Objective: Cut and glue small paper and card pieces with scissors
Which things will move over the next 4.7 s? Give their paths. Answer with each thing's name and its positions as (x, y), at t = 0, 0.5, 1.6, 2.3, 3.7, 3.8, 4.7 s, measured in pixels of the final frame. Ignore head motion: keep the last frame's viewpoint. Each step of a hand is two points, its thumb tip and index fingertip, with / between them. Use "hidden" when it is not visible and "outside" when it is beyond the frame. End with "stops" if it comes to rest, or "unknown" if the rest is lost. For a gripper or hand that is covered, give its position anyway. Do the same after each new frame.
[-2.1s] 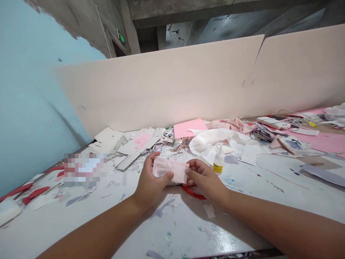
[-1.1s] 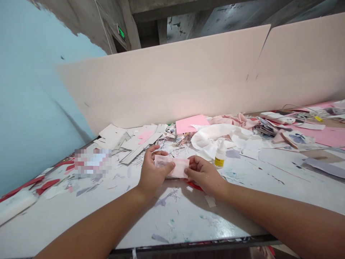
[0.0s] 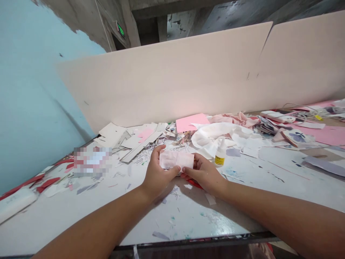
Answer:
pale pink rectangular card piece: (177, 160) (178, 160) (175, 160) (176, 161) (176, 168) (176, 168) (173, 168)
left hand: (178, 166)/(165, 147) (180, 167)/(167, 148) (176, 166)/(164, 146) (176, 164)/(162, 147) (172, 164)/(172, 154) stops
right hand: (182, 168)/(184, 161) (183, 168)/(185, 162) (187, 160)/(192, 162) (188, 160)/(191, 164) (186, 162)/(188, 166) stops

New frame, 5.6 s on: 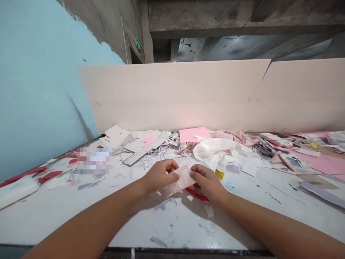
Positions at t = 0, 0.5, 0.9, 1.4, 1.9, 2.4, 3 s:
pale pink rectangular card piece: (179, 181) (180, 182) (178, 181) (178, 176) (177, 176) (166, 156) (157, 167)
red and yellow handled scissors: (189, 189) (189, 189) (189, 189) (189, 189) (189, 189) (183, 182) (186, 184)
left hand: (177, 176)/(179, 172) (177, 180)/(180, 177) (175, 176)/(177, 176) (175, 171)/(176, 172) (174, 170)/(175, 171) (163, 152)/(163, 153) (156, 163)/(157, 163)
right hand: (190, 173)/(192, 177) (188, 173)/(193, 178) (188, 174)/(192, 177) (189, 171)/(190, 176) (189, 173)/(191, 176) (198, 179)/(191, 171) (206, 188)/(196, 181)

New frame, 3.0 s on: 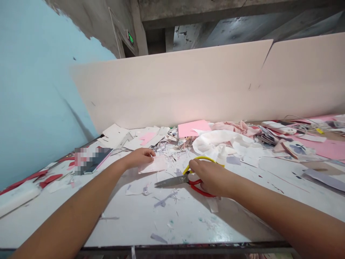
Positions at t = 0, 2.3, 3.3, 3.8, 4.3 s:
pale pink rectangular card piece: (153, 165) hidden (165, 162) stops
red and yellow handled scissors: (185, 179) (228, 138) (220, 142) (226, 140) (234, 137)
large white fabric sheet: (219, 142) (212, 143) (208, 144) (206, 143) (207, 141)
left hand: (153, 160)/(155, 160) (202, 151)/(199, 153) (185, 153)/(185, 152) (180, 148)/(177, 147) (176, 144)/(172, 140)
right hand: (205, 182)/(195, 176) (225, 143)/(231, 139) (221, 148)/(224, 143) (222, 143)/(228, 139) (228, 144)/(234, 138)

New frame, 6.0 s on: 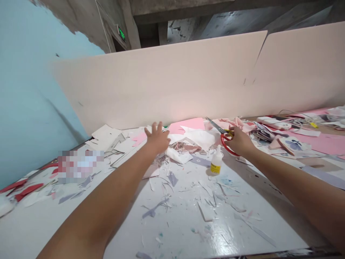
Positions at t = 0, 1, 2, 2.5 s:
red and yellow handled scissors: (224, 133) (205, 114) (213, 82) (213, 101)
large white fabric sheet: (197, 142) (189, 130) (196, 118) (206, 134)
left hand: (169, 139)/(168, 134) (151, 118)/(157, 121) (158, 104)/(160, 89) (163, 126)/(166, 116)
right hand: (224, 141)/(227, 129) (206, 119)/(202, 111) (212, 90)/(212, 81) (215, 106)/(211, 99)

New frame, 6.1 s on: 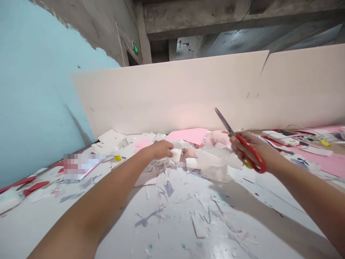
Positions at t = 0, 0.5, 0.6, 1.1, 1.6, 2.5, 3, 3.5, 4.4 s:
red and yellow handled scissors: (235, 137) (187, 150) (186, 154) (189, 158) (189, 156) (186, 150) (188, 152) (187, 150) (189, 149)
small white fabric scrap: (176, 155) (170, 158) (173, 158) (178, 171) (172, 163) (172, 159) (173, 160) (176, 161) (175, 163)
left hand: (173, 155)/(172, 154) (175, 160)/(173, 151) (179, 164)/(175, 153) (171, 180)/(173, 165) (170, 167)/(171, 162) (174, 155)/(164, 153) (170, 153)/(168, 150) (179, 158)/(176, 152) (175, 153)/(175, 156)
right hand: (222, 143)/(226, 142) (177, 157)/(185, 151) (176, 160)/(185, 155) (182, 168)/(187, 159) (180, 161)/(187, 160) (179, 161)/(187, 156) (181, 161)/(188, 154) (178, 156)/(186, 149) (179, 157)/(187, 149)

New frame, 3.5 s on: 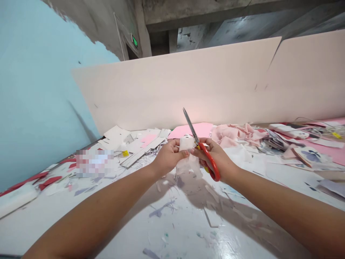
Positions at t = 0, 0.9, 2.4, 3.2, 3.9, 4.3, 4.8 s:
red and yellow handled scissors: (198, 143) (200, 142) hidden (211, 151) (205, 154) stops
small white fabric scrap: (187, 154) (186, 156) (181, 152) (182, 155) (181, 158) stops
left hand: (191, 151)/(187, 146) (187, 147)/(185, 150) (176, 133)/(172, 139) (184, 134)/(178, 140) (182, 137)/(177, 141) stops

